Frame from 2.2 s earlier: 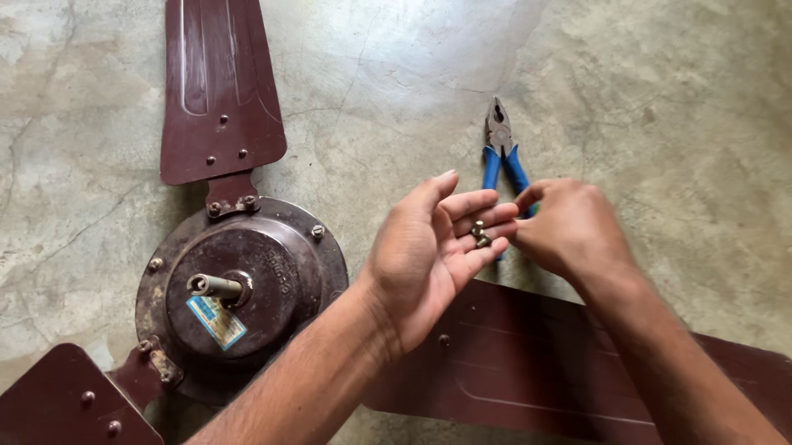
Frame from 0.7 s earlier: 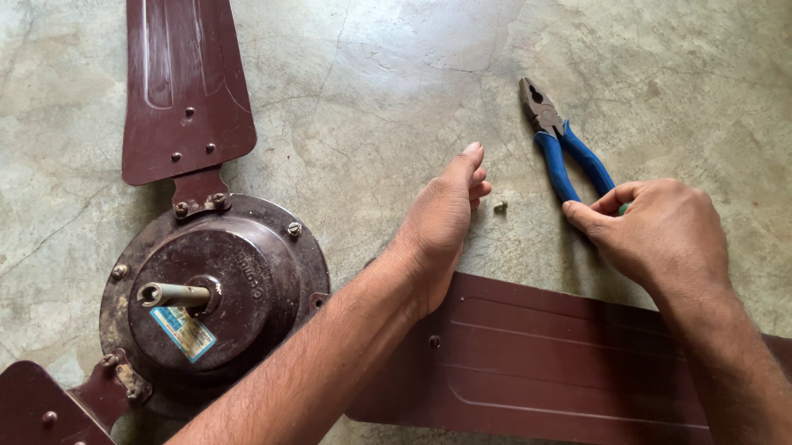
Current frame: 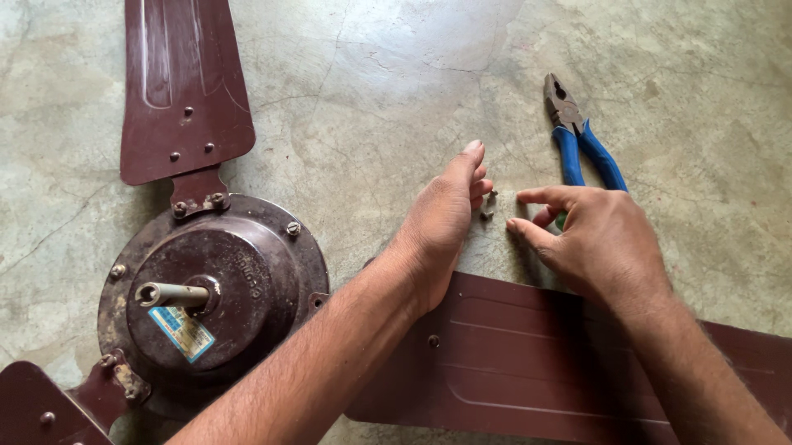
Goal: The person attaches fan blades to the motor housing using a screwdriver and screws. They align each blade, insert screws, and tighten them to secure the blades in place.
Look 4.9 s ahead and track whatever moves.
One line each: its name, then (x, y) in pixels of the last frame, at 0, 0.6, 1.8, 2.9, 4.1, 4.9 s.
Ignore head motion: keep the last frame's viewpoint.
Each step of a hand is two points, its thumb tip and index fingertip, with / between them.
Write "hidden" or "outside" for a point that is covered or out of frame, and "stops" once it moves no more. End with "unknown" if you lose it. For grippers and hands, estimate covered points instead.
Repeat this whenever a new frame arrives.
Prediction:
green-handled screwdriver with yellow shaft: (561, 221) (564, 219) (438, 403) (313, 396) (251, 327) (260, 298)
maroon fan blade: (582, 368) (582, 368) (582, 368) (582, 368) (573, 374) (623, 412)
left hand: (477, 147)/(477, 168) (460, 154)/(472, 178) (201, 391)/(224, 373) outside (150, 403)/(183, 361) (156, 379)/(193, 344)
right hand: (514, 230)/(524, 203) (523, 216)/(524, 208) (416, 258)/(417, 202) (309, 266)/(301, 233) (292, 412)/(304, 340) (384, 293)/(414, 249)

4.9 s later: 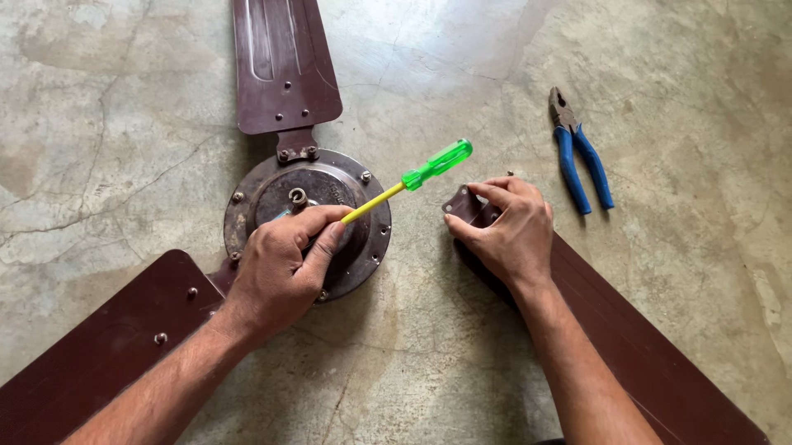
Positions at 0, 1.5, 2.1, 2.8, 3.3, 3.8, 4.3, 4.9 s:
green-handled screwdriver with yellow shaft: (403, 185) (419, 178) (478, 210) (562, 172) (591, 162) (604, 157) (621, 160) (633, 174)
blue-handled pliers: (570, 133) (570, 133) (590, 144) (690, 164) (697, 169) stops
maroon fan blade: (609, 331) (579, 297) (579, 297) (579, 297) (579, 297) (635, 301) (644, 291) (647, 292)
left hand: (339, 227)/(351, 216) (362, 219)/(366, 204) (458, 267)/(457, 258) (533, 217)/(539, 211) (555, 205)/(562, 198) (570, 197)/(575, 190) (582, 195)/(579, 191) (586, 206)/(587, 197)
right hand: (449, 220)/(471, 191) (537, 171)/(578, 140) (553, 173)/(549, 164) (643, 203)/(641, 194) (658, 232)/(665, 221) (588, 315)/(644, 265) (577, 271)/(637, 244) (593, 245)/(633, 225)

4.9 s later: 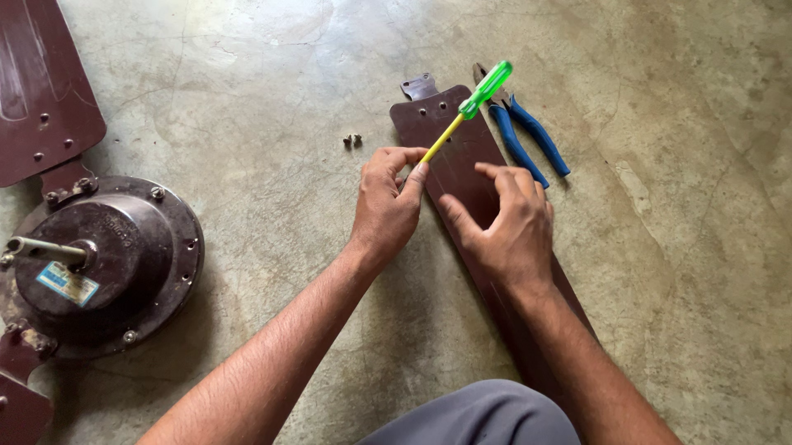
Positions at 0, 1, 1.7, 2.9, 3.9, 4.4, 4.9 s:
green-handled screwdriver with yellow shaft: (460, 117) (353, 122) outside outside outside outside outside
left hand: (422, 164)/(426, 154) (241, 223)/(257, 206) outside outside/(59, 417) (32, 409)/(22, 392) (60, 400)/(47, 385) (51, 388)/(19, 360)
right hand: (441, 205)/(482, 171) (341, 135)/(337, 141) outside outside outside outside outside

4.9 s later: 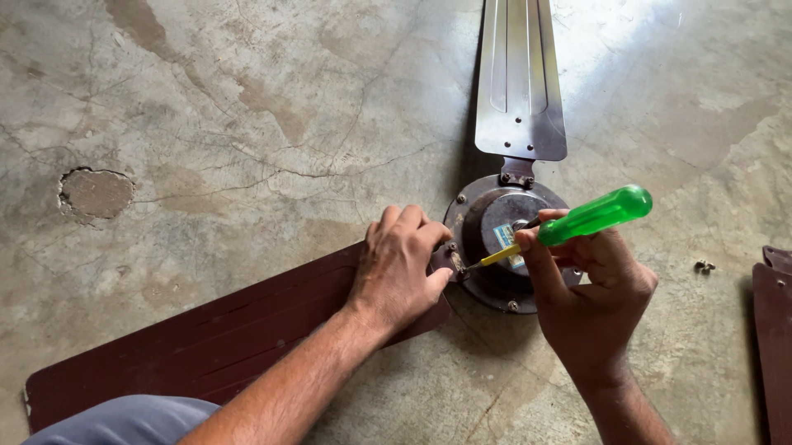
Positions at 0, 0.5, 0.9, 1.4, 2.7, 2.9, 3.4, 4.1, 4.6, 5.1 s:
green-handled screwdriver with yellow shaft: (544, 235) (540, 233) (543, 231) (531, 236) (524, 244) (519, 247) (516, 247) (517, 253) (520, 232) (496, 254)
left hand: (445, 271)/(443, 243) (456, 282)/(457, 267) (458, 278)/(458, 266) (463, 278)/(458, 269) (450, 340)/(420, 196) (432, 350)/(418, 208) (427, 342)/(430, 221) stops
right hand: (526, 229)/(546, 217) (522, 228)/(536, 216) (523, 227)/(541, 214) (512, 233)/(533, 223) (548, 232)/(567, 172) (535, 240)/(543, 193) (532, 232)/(549, 194) (564, 227)/(543, 202) (591, 181)/(563, 208) (569, 200)/(558, 230)

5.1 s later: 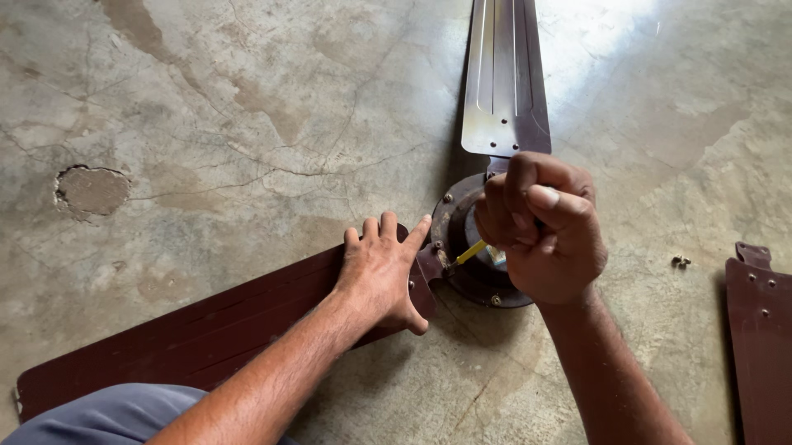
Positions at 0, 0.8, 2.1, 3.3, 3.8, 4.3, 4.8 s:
green-handled screwdriver with yellow shaft: (481, 245) (481, 235) (500, 233) (495, 245) (475, 244) (485, 245) (472, 258)
right hand: (546, 194)/(538, 223) (500, 205)/(512, 240) (584, 164)/(559, 209) (579, 197)/(549, 219) (551, 161)/(541, 225) (545, 189)/(519, 205) (564, 190)/(538, 250)

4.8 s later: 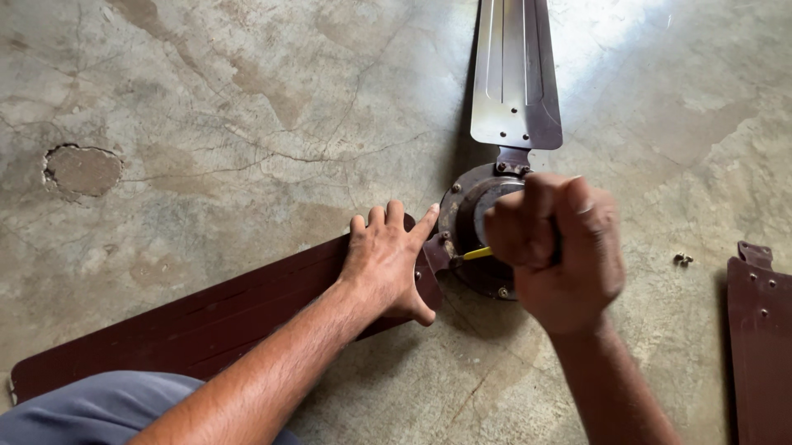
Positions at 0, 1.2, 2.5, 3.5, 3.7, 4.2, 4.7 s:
green-handled screwdriver with yellow shaft: (486, 251) (505, 246) (494, 244) (508, 252) (480, 260) (500, 255) (484, 261)
left hand: (425, 326)/(430, 206) (453, 255)/(428, 250) stops
right hand: (592, 181)/(558, 245) (612, 172)/(567, 250) (544, 215)/(506, 195) (621, 187)/(573, 246) (565, 210)/(549, 268) (578, 191)/(573, 250) (558, 200)/(529, 237)

